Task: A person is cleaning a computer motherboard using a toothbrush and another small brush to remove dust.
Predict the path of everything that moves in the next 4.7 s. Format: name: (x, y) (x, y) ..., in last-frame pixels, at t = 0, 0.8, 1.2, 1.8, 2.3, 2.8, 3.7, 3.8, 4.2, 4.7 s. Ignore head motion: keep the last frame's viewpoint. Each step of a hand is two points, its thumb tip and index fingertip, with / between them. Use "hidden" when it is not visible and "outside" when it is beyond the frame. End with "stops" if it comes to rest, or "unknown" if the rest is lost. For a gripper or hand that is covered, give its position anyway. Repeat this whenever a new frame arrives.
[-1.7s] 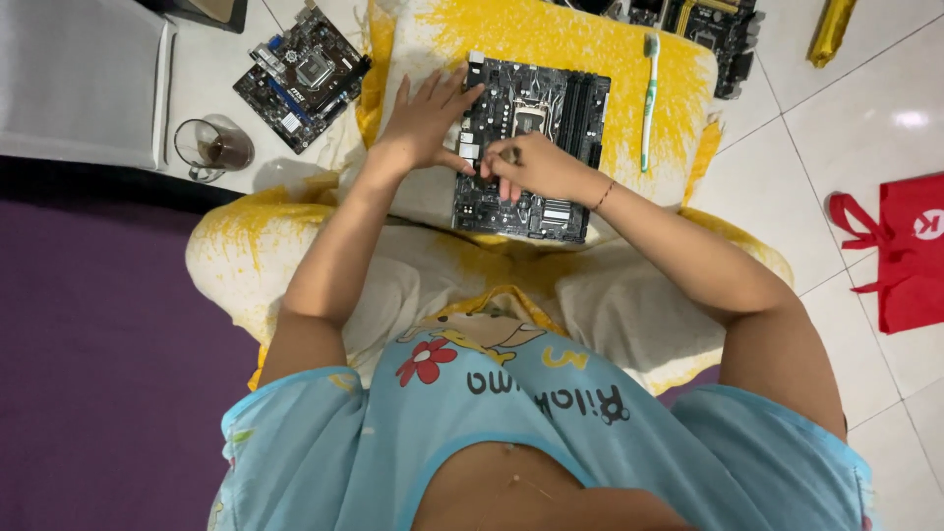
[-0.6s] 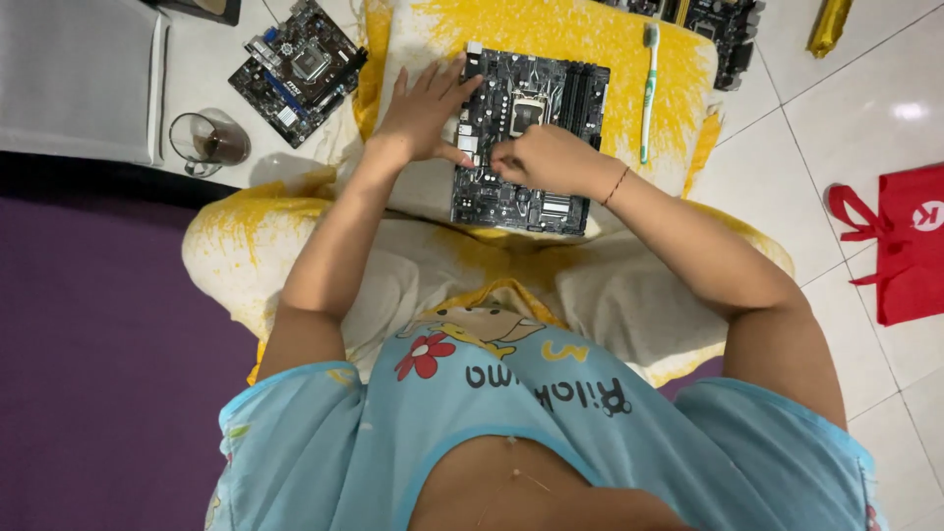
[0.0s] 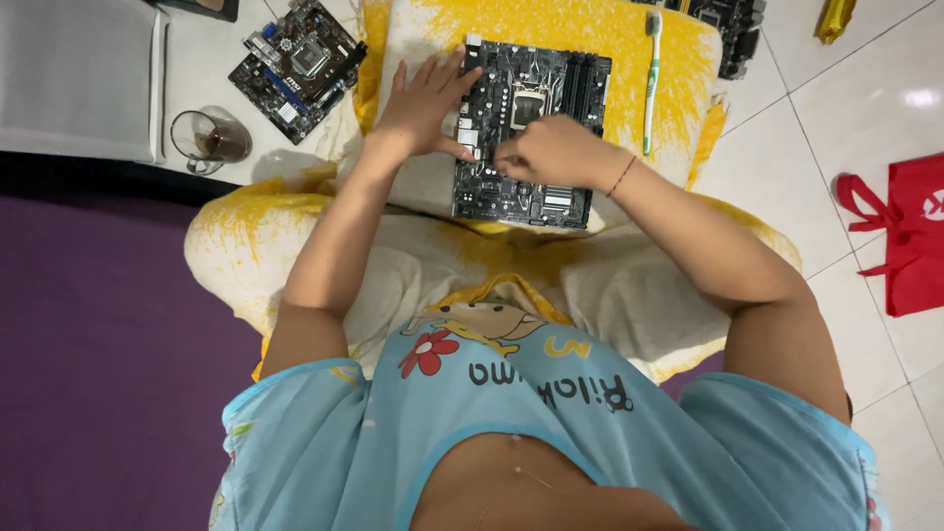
small dark brush: (503, 161) (504, 157) (498, 167) (502, 161) (495, 154) (500, 144) (503, 140) (497, 153) (496, 171) (500, 153)
left hand: (470, 161)/(479, 69) (467, 161)/(479, 70) (467, 159)/(480, 70) (467, 150)/(479, 73) (476, 130)/(479, 73) (478, 134)/(479, 73) (487, 129)/(479, 72) (488, 129)/(480, 71) (499, 120)/(478, 58) (495, 103)/(479, 56)
right hand: (500, 169)/(510, 181) (490, 166)/(489, 179) (482, 172)/(480, 194) (489, 157)/(482, 172) (476, 157)/(475, 162) (490, 130)/(480, 151) (492, 127)/(488, 148) (487, 150)/(480, 160) (481, 170)/(480, 189) (493, 151)/(484, 165)

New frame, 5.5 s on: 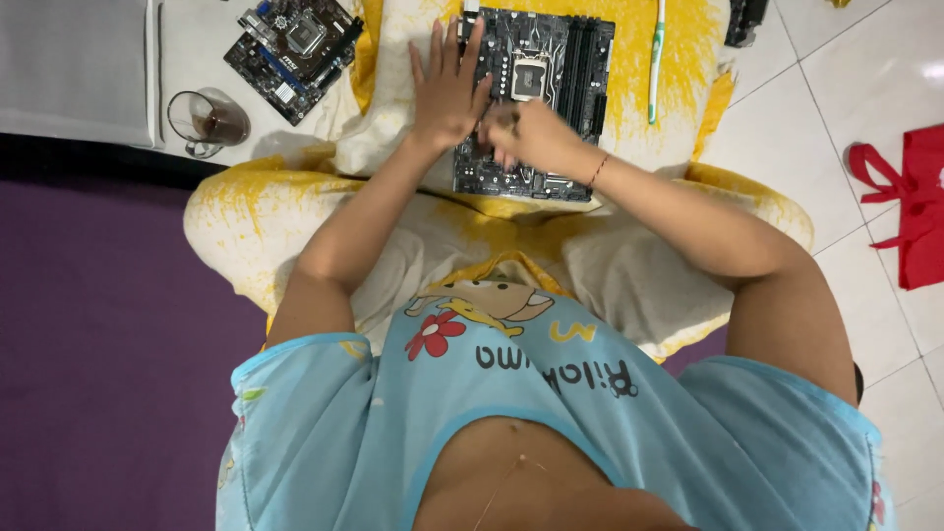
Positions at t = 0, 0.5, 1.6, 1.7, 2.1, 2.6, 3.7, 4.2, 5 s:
small dark brush: (500, 127) (506, 118) (530, 115) (523, 118) (516, 125) (529, 118) (516, 135) (523, 128) (529, 118)
right hand: (493, 127)/(485, 145) (494, 120)/(492, 131) (517, 122)/(522, 134) (502, 124)/(501, 129) (496, 138)/(498, 133) (508, 124)/(537, 141) (496, 136)/(522, 156) (504, 133)/(545, 146) (507, 122)/(535, 142)

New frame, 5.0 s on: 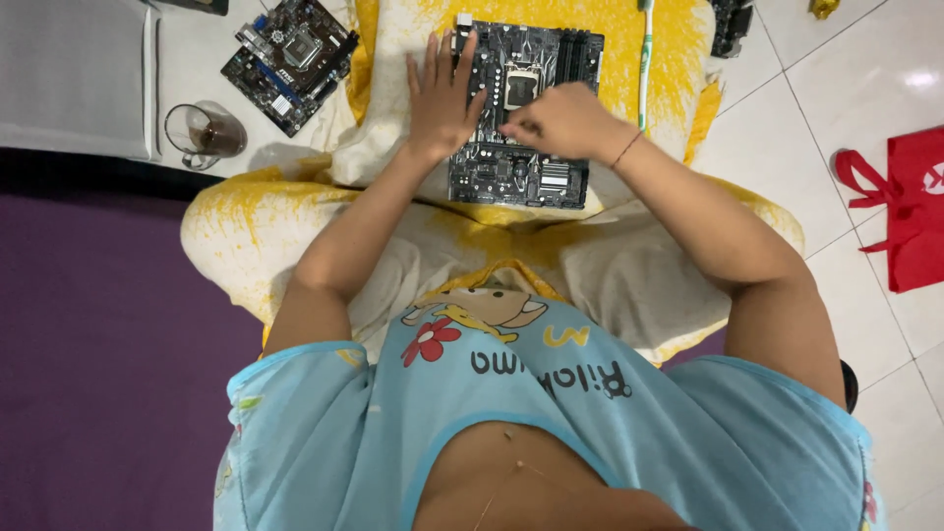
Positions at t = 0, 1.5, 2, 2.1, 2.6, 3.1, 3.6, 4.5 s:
small dark brush: (522, 128) (508, 155) (509, 164) (506, 165) (504, 163) (516, 152) (518, 142) (524, 126)
right hand: (501, 133)/(528, 152) (488, 149)/(518, 168) (491, 158)/(516, 169) (487, 159)/(512, 171) (499, 166)/(511, 176) (499, 154)/(525, 162) (493, 152)/(532, 159) (501, 132)/(531, 151)

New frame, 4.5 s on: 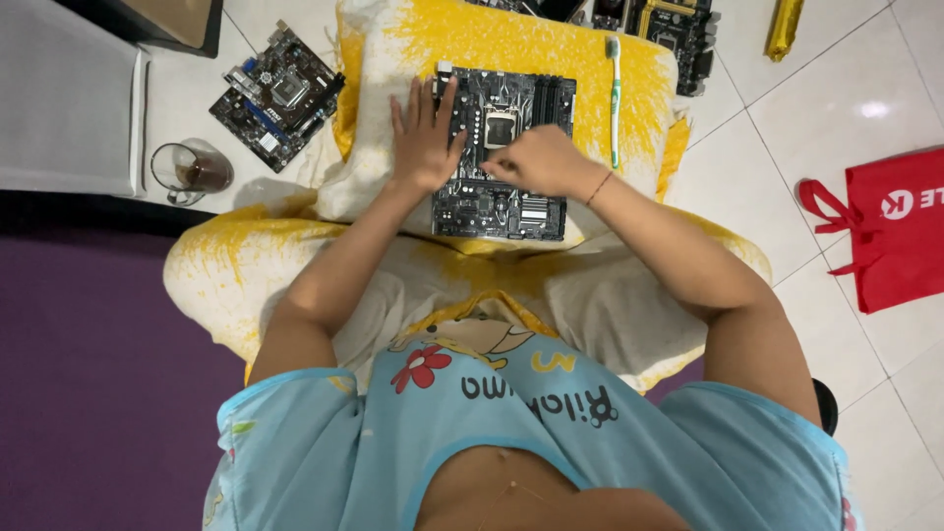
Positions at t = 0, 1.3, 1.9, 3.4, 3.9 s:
small dark brush: (503, 165) (499, 173) (494, 178) (493, 196) (506, 165)
right hand: (481, 170)/(510, 188) (474, 182)/(478, 193) (471, 185)/(501, 199) (471, 200)/(504, 203) (484, 163)/(513, 182)

